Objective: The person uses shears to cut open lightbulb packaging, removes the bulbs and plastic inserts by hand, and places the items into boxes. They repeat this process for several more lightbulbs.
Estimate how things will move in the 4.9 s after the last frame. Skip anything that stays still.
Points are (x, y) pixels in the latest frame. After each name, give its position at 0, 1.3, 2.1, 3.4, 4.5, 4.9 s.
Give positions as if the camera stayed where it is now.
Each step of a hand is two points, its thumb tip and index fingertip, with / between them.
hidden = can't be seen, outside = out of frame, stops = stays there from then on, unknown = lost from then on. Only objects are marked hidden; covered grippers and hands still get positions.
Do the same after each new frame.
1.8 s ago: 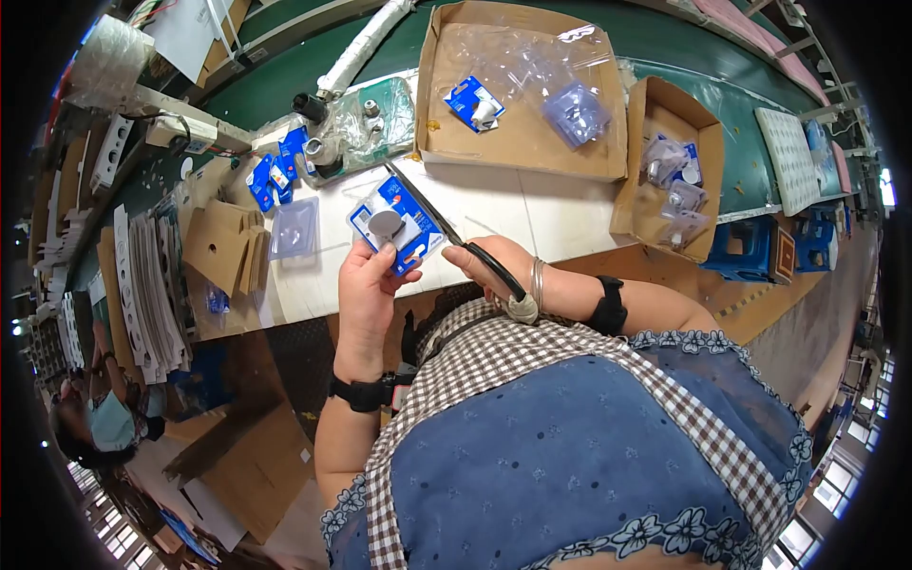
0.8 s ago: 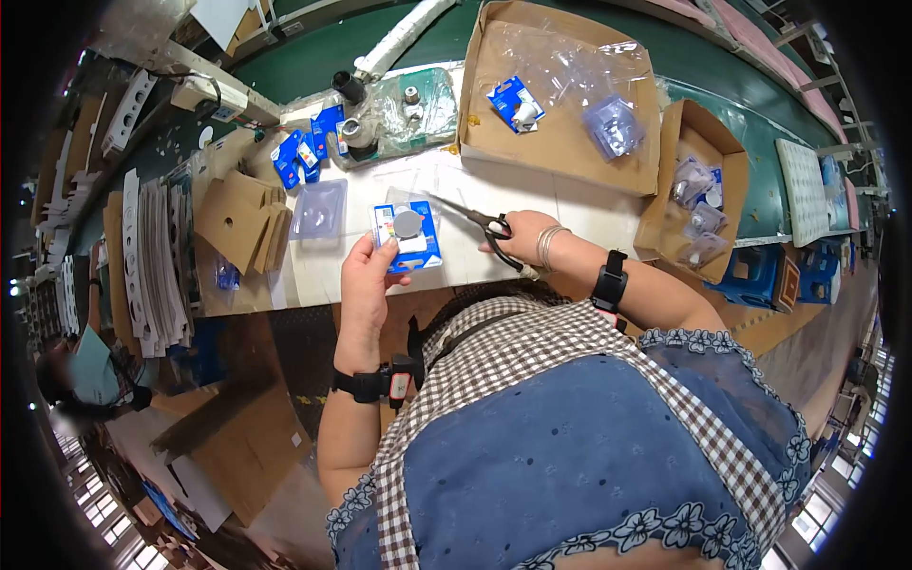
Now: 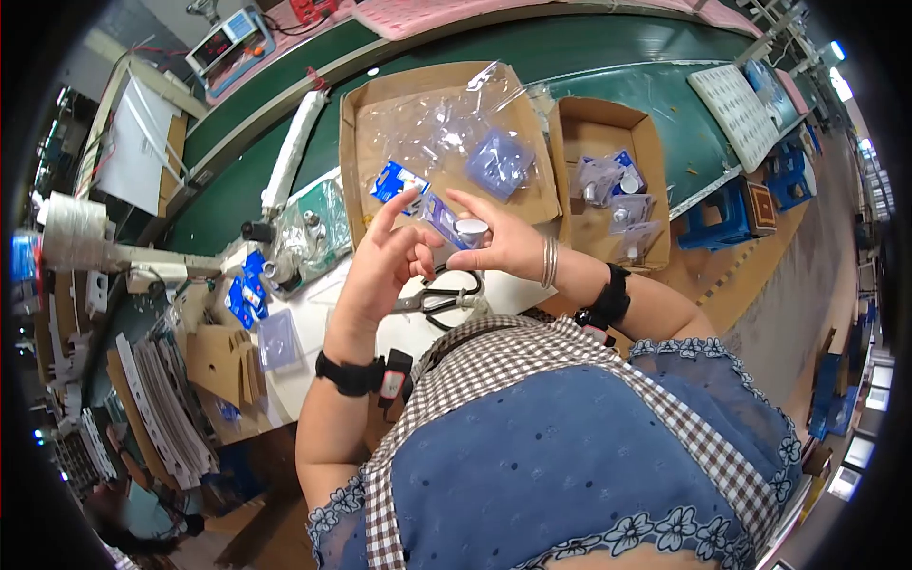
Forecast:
clear lightbulb blister pack: (452, 224) (449, 222) (462, 220) (465, 221) (315, 323) (339, 305)
blue backing card: (449, 224) (454, 227) (451, 220) (419, 187) stops
small white lightbulb: (469, 228) hidden (471, 232) (446, 239) (466, 190) (466, 190)
left hand: (415, 227)/(418, 195) (423, 205)/(413, 179) (447, 211)/(449, 208) (449, 231)/(440, 220) (318, 352)/(294, 347) (421, 293)/(422, 286)
right hand: (454, 266)/(451, 193) (452, 212)/(431, 196) (456, 236)/(454, 170) (467, 234)/(470, 187) (452, 313)/(440, 291) (583, 251)/(579, 251)

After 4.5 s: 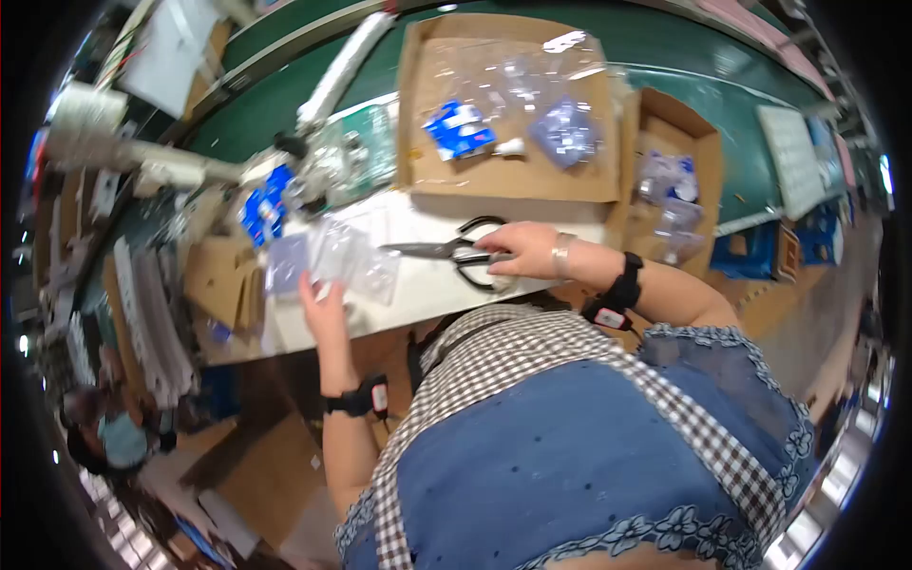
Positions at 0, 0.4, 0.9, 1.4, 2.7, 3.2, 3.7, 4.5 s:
black-handled shears: (456, 251) (456, 251) (448, 249) (585, 283) (520, 223) (479, 241) (424, 271) (415, 283)
clear lightbulb blister pack: (333, 252) (362, 241) stops
clear lightbulb blister pack: (658, 177) (658, 177) (658, 177) (658, 177) (521, 276) (336, 260) (310, 270) (306, 282)
blue backing card: hidden hidden hidden hidden (560, 281) (329, 270) (288, 277) (283, 294)
small white lightbulb: hidden hidden hidden hidden (551, 291) (322, 292) (283, 296) (277, 312)
left hand: (333, 284)/(306, 274) (463, 242)/(464, 235) (468, 245)/(470, 240) (529, 206)/(531, 196) (539, 264)/(534, 234) (286, 292)/(291, 269) (253, 295)/(261, 280) (250, 309)/(255, 297)
right hand: (492, 272)/(482, 245) (636, 242)/(631, 241) (507, 252)/(506, 248) (639, 295)/(632, 282) (588, 281)/(572, 261) (493, 293)/(505, 282) (408, 323)/(433, 303) (381, 339)/(414, 320)

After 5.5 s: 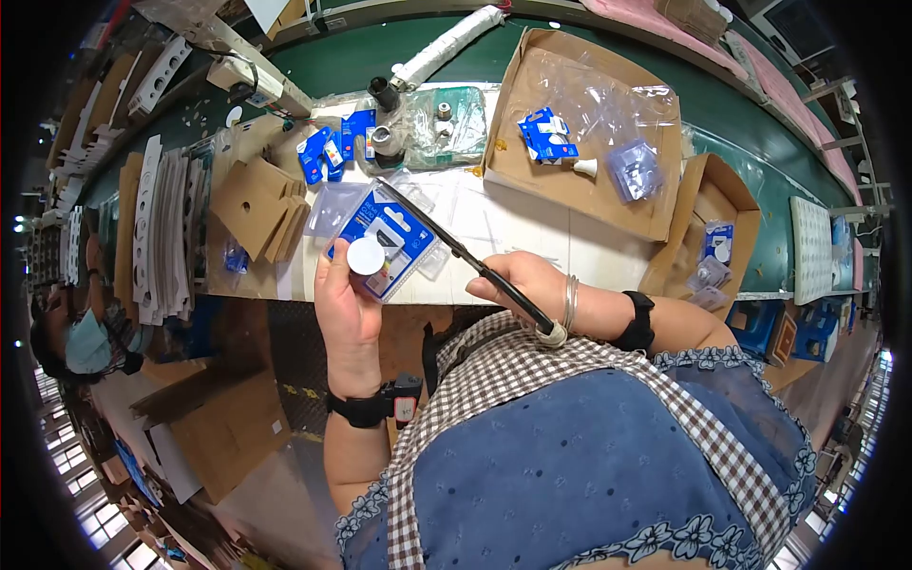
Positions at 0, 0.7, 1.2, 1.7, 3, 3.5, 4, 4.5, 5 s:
black-handled shears: (472, 261) (469, 270) (473, 256) (506, 227) (633, 229) (629, 236) (625, 227) (641, 216) (641, 218)
clear lightbulb blister pack: (380, 242) (397, 260) (424, 264) (454, 285) (526, 159) (521, 164) (531, 178) (550, 181) (550, 186)
blue backing card: (383, 242) (400, 261) (425, 264) (456, 285) (529, 161) (523, 165) (534, 179) (552, 181) (551, 187)
small white lightbulb: (366, 256) (383, 271) (410, 272) (447, 289) (517, 157) (512, 161) (524, 173) (544, 179) (543, 186)
left hand: (339, 242)/(349, 228) (355, 255)/(367, 245) (382, 256)/(398, 248) (429, 253)/(438, 251) (516, 173)/(522, 164) (510, 180)/(518, 169) (523, 188)/(529, 176) (543, 192)/(547, 180) (542, 197)/(547, 188)
right hand: (463, 288)/(498, 304) (457, 286)/(485, 309) (459, 267)/(481, 293) (488, 259)/(500, 268) (589, 259)/(587, 259) (585, 258)/(584, 279) (586, 246)/(569, 270) (598, 230)/(575, 259) (590, 236)/(589, 271)

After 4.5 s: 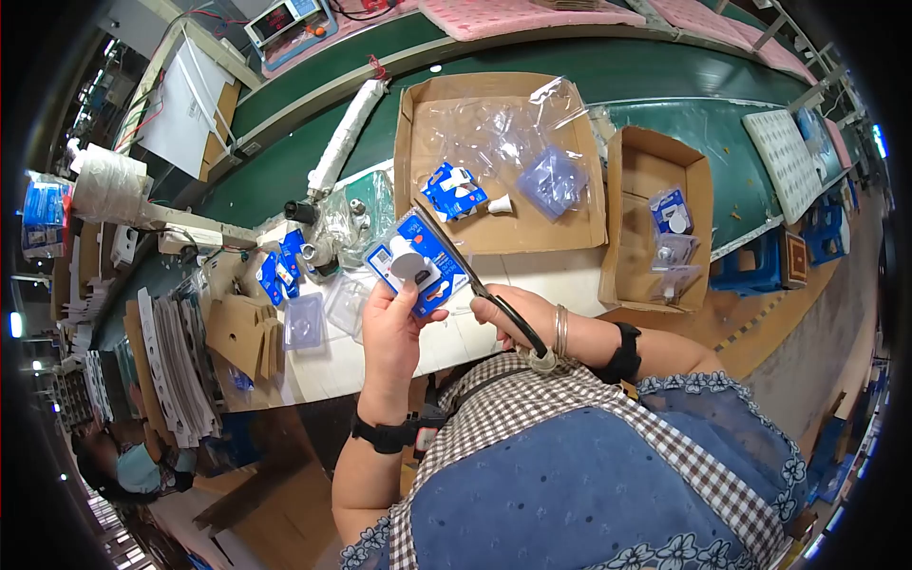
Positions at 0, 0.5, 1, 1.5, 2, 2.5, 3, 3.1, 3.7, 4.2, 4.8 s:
black-handled shears: (476, 286) (479, 288) (464, 300) (452, 300) (441, 261) (469, 306) stops
clear lightbulb blister pack: (416, 265) (419, 270) (415, 304) (416, 342) (407, 329) (344, 356) (440, 292) (450, 281) (453, 258) (459, 266) (529, 230)
blue backing card: (418, 265) (420, 270) (419, 305) (422, 343) (415, 326) (350, 355) (440, 290) (450, 278) (453, 252) (445, 269) (432, 211)
small white lightbulb: (409, 266) (412, 273) (410, 305) (416, 337) (422, 322) (336, 356) (459, 301) (471, 288) (470, 279) (469, 272) (532, 240)
left hand: (409, 281)/(416, 264) (411, 285)/(419, 271) (408, 316)/(416, 304) (404, 350)/(411, 338) (382, 325)/(372, 289) (319, 353)/(310, 322) (418, 277)/(412, 249) (422, 282)/(418, 246) (411, 283)/(416, 263) (442, 271)/(444, 264) (430, 209)/(427, 201)
right hand: (471, 297)/(481, 320) (472, 302)/(496, 328) (454, 306)/(477, 336) (443, 314)/(479, 332) (434, 304)/(438, 293) (490, 316)/(494, 297) (447, 344)/(430, 246) (454, 326)/(447, 241) (453, 287)/(442, 210) (460, 298)/(451, 212) (520, 258)/(528, 184)

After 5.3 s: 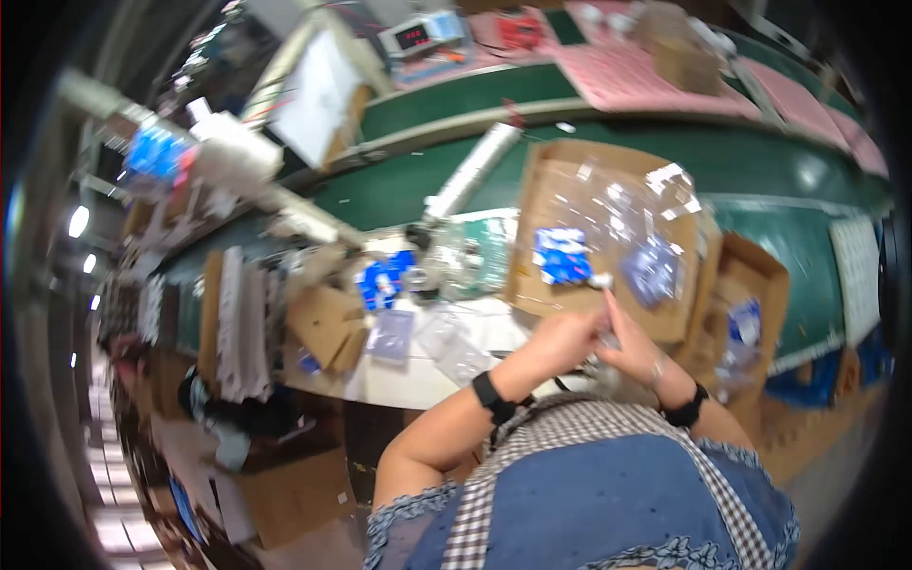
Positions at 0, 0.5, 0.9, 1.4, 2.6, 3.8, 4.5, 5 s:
black-handled shears: (561, 368) (561, 368) (561, 368) (561, 368) (561, 368) (561, 368) (551, 366) (528, 382)
clear lightbulb blister pack: (607, 336) (598, 348) (598, 354) (615, 326) (434, 337) (424, 333) stops
small white lightbulb: (611, 335) (600, 351) (601, 355) (547, 233) stops
lightbulb pack with blue card: (744, 322) (744, 322) (744, 322) (744, 322) (744, 322) (546, 321) (442, 356) (405, 343)
left hand: (599, 343)/(606, 319) (596, 375)/(592, 354) (592, 377)/(592, 354) (591, 303)/(586, 297) (452, 368)/(451, 358) (535, 356)/(543, 333) (412, 363)/(422, 350) (361, 352)/(378, 343)
right hand: (595, 351)/(609, 289) (594, 373)/(590, 311) (594, 393)/(586, 318) (606, 376)/(622, 297) (654, 367)/(655, 354) (573, 332)/(569, 324) (581, 371)/(579, 356) (527, 423)/(546, 403)

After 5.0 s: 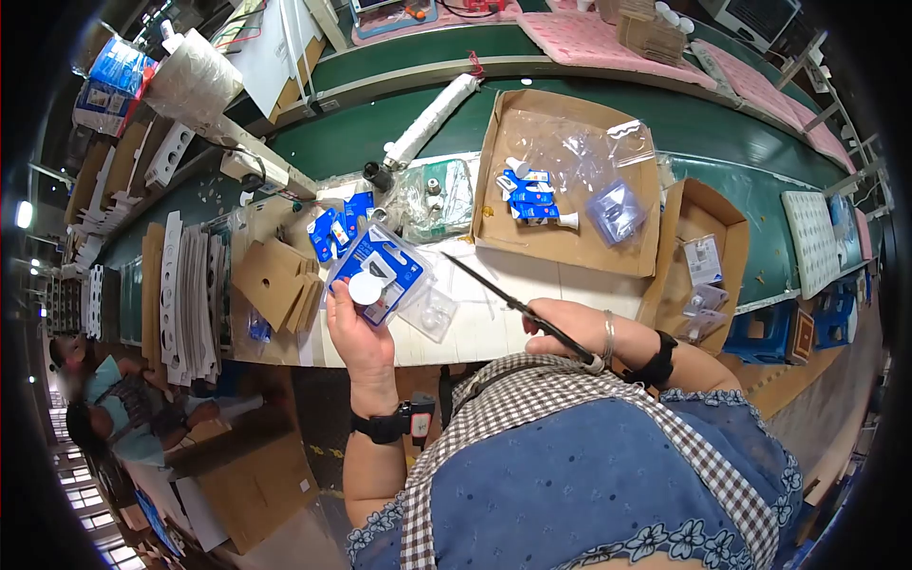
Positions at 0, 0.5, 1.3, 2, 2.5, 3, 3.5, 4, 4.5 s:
black-handled shears: (519, 306) (500, 296) (499, 290) (500, 292) (505, 289) (503, 284) (544, 305) hidden hidden
lightbulb pack with blue card: (378, 275) (395, 266) (422, 256) (428, 257) (440, 254) (459, 271) (467, 289) (507, 296) (526, 282)
left hand: (331, 285)/(350, 273) (343, 275)/(362, 265) (363, 262)/(384, 256) (368, 258)/(387, 253) (383, 259)/(401, 256) (409, 271)/(427, 267) (423, 280)/(435, 277) (479, 263)/(476, 251) (505, 288)/(492, 250)
right hand: (525, 350)/(536, 331) (503, 338)/(515, 329) (499, 330)/(511, 321) (493, 306)/(517, 330) (491, 299)/(510, 327) (496, 292)/(513, 325) (548, 329)/(573, 318) (515, 339)/(504, 248) (527, 319)/(513, 244)

